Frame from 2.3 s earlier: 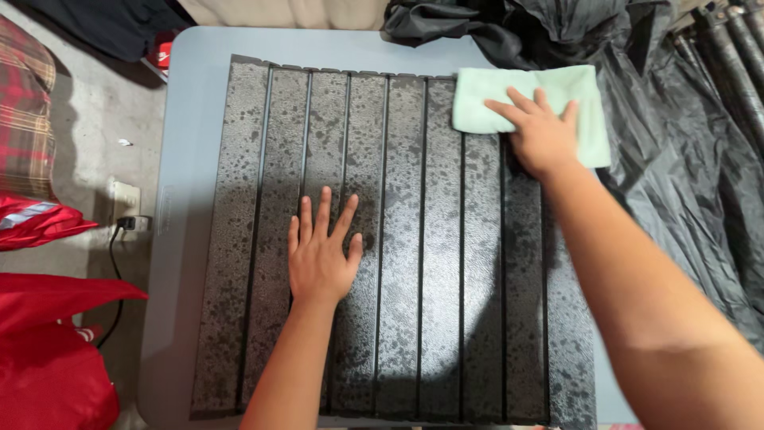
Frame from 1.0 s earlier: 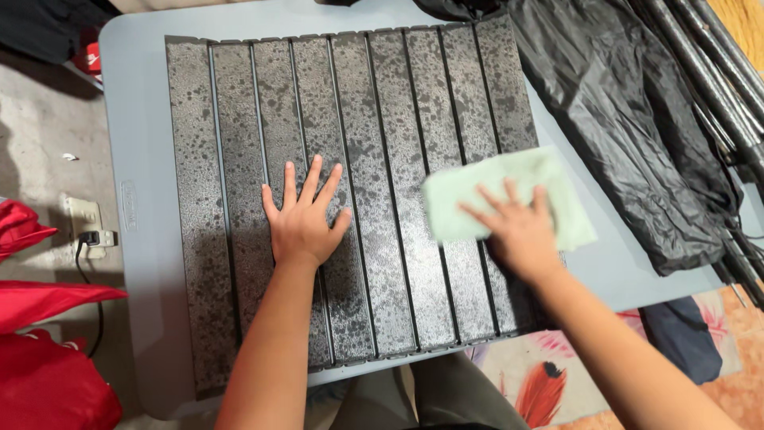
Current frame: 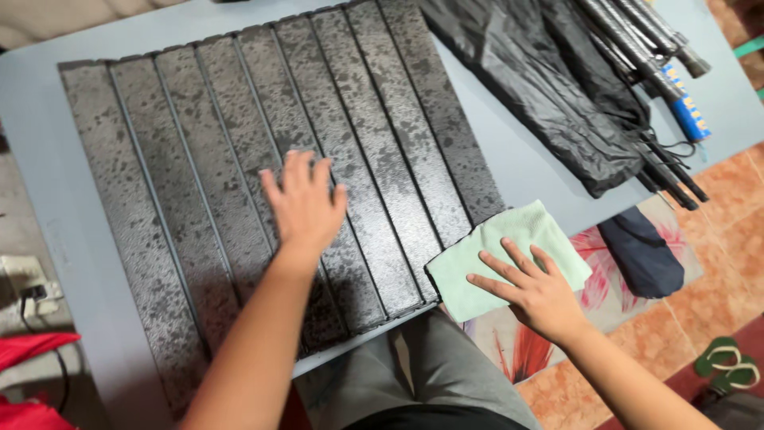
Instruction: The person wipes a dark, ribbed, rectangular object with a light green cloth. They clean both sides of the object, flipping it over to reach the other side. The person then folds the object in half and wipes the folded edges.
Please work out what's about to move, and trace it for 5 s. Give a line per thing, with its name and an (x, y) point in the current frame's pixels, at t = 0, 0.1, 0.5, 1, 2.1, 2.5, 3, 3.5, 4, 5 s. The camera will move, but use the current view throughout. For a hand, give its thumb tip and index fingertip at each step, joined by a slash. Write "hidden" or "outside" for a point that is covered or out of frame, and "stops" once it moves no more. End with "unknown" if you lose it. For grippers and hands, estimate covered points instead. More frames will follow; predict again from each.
light green cloth: (507, 260) (509, 257) (492, 211) (438, 95) (426, 64) (487, 186) (470, 154) (398, 23) (411, 75) (361, 277)
dark slatted folding tabletop: (286, 185) (286, 185) (286, 185) (286, 185) (286, 185) (286, 185) (286, 185) (286, 185) (286, 185) (316, 174)
left hand: (341, 189)/(322, 162) (372, 182)/(360, 146) (411, 159)/(411, 119) (407, 165)/(397, 138) (406, 151)/(400, 111) (408, 153)/(403, 111) (404, 157)/(401, 115) (402, 158)/(396, 118) (400, 154)/(389, 120) (194, 346)/(162, 347)
right hand: (512, 291)/(469, 274) (515, 291)/(473, 269) (497, 255)/(472, 206) (433, 126)/(416, 86) (437, 103)/(427, 53) (494, 225)/(485, 169) (466, 189)/(462, 136) (395, 57)/(393, 7) (399, 116)/(381, 66) (374, 316)/(327, 290)

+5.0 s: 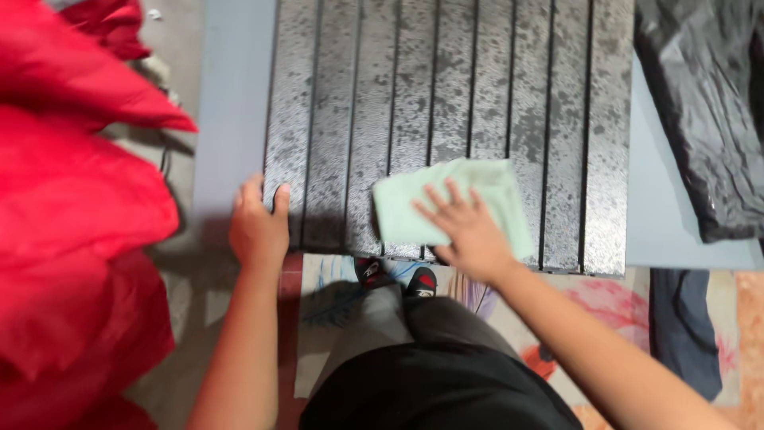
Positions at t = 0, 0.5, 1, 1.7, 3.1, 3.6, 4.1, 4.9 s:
light green cloth: (451, 205) (347, 240) (372, 237) (391, 249) (648, 273) (664, 304) (516, 263) (519, 264)
dark slatted folding tabletop: (448, 102) (461, 100) (425, 100) (422, 113) (457, 101) (445, 89) stops
left hand: (286, 188)/(261, 176) (294, 202)/(276, 208) (274, 204)/(270, 212) (273, 219)/(270, 228) (467, 234)/(509, 217) (511, 233)/(546, 223) (521, 230)/(555, 223) (500, 222)/(536, 216)
right hand: (441, 247)/(417, 200) (349, 283)/(302, 246) (354, 277)/(332, 261) (384, 280)/(341, 275) (623, 292)/(677, 274) (654, 309)/(711, 306) (524, 264)/(552, 252) (524, 266)/(554, 252)

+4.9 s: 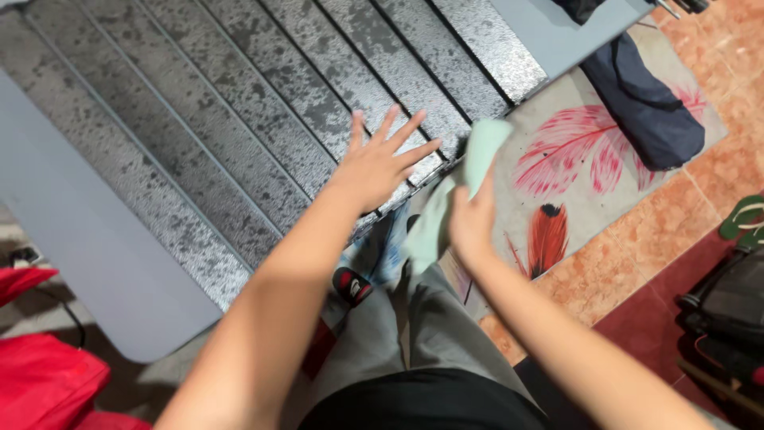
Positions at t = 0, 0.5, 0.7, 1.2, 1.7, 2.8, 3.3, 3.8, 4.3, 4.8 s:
light green cloth: (458, 191) (360, 239) (407, 268) (325, 280) (425, 155) (186, 229) (148, 156) (158, 192) (122, 197) (19, 81)
dark slatted folding tabletop: (257, 84) (257, 84) (257, 84) (257, 84) (282, 111) (276, 63) (266, 60) (236, 41) (240, 50) (245, 52)
left hand: (412, 170)/(439, 142) (356, 190)/(370, 156) (352, 188)/(357, 147) (335, 193)/(340, 154) (181, 218)/(133, 223) (288, 263)/(244, 239) (288, 277)/(217, 264) (270, 281)/(221, 263) (212, 241)/(182, 217) (188, 203)/(118, 174)
right hand: (463, 191)/(482, 157) (348, 265)/(363, 218) (386, 247)/(385, 237) (342, 301)/(325, 276) (420, 111)/(434, 107) (246, 246)/(166, 280) (202, 187)/(137, 210) (206, 210)/(152, 248) (189, 209)/(109, 253) (98, 97)/outside

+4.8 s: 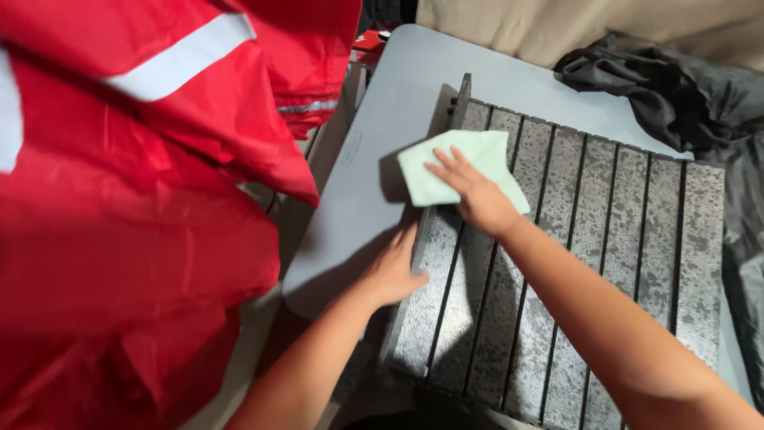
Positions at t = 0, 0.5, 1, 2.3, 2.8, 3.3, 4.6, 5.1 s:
light green cloth: (461, 170) (468, 118) (494, 113) (577, 99) (538, 81) (451, 88) (565, 135) (556, 139)
dark slatted folding tabletop: (561, 269) (543, 266) (533, 284) (563, 256) (530, 248) (511, 233) stops
left hand: (425, 275)/(411, 221) (421, 223)/(413, 193) (447, 144)/(427, 118) (484, 94)/(479, 75) (414, 125)/(403, 104) (426, 138)/(407, 106) (443, 150)/(445, 116) (522, 171)/(512, 135)
right hand: (469, 201)/(427, 164) (464, 140)/(435, 103) (488, 127)/(481, 84) (593, 107)/(589, 77) (550, 93)/(544, 63) (419, 101)/(405, 72) (550, 146)/(544, 134) (535, 151)/(527, 137)

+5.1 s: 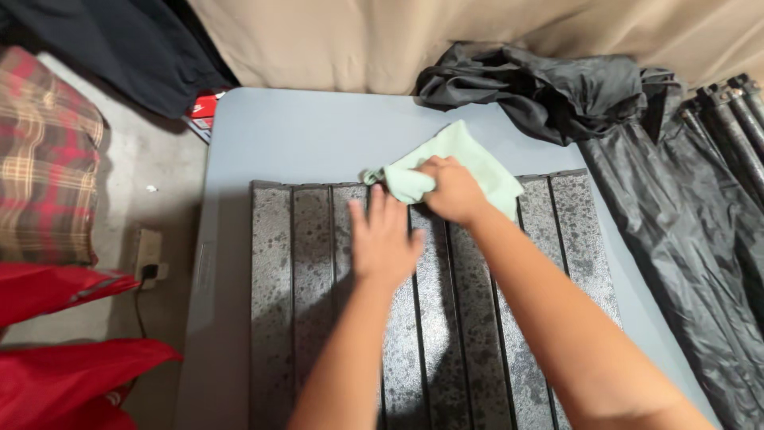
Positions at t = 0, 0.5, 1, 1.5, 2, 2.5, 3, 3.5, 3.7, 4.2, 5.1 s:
light green cloth: (448, 173) (574, 174) (484, 175) (557, 179) (556, 176) (490, 184) (447, 202) (450, 203) (387, 195) (344, 183) (520, 199)
left hand: (419, 229)/(396, 190) (426, 226)/(404, 186) (426, 235)/(423, 201) (429, 232)/(426, 197) (428, 229)/(428, 196) (387, 239)/(388, 204) (313, 254)/(323, 219) (312, 253)/(321, 218) (313, 252)/(322, 217) (319, 251)/(319, 221) (458, 242)/(449, 196)
right hand: (430, 194)/(418, 179) (545, 188)/(535, 171) (465, 194)/(453, 182) (520, 177)/(526, 173) (514, 178)/(512, 166) (465, 192)/(451, 173) (419, 215)/(403, 186) (424, 211)/(416, 185) (354, 207)/(347, 186) (312, 201)/(298, 182) (492, 211)/(475, 184)

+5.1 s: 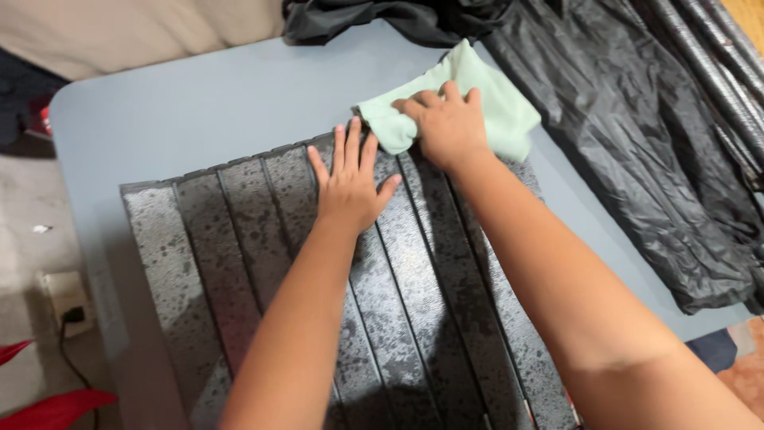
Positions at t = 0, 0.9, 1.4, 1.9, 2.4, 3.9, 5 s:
light green cloth: (454, 105) (565, 178) (608, 212) (626, 241) (671, 399) outside (757, 339)
dark slatted folding tabletop: (370, 299) (370, 299) (370, 299) (370, 299) (370, 299) (370, 299) (409, 264)
left hand: (398, 178)/(372, 129) (418, 168)/(401, 120) (524, 197)/(518, 148) (543, 249)/(541, 204) (554, 250)/(549, 197) (515, 319)/(525, 275) outside/(429, 405)
right hand: (427, 129)/(399, 103) (551, 198)/(554, 183) (563, 192)/(574, 145) (569, 228)/(590, 180) (625, 388)/(629, 332) (719, 283)/outside (580, 377)/(560, 356)

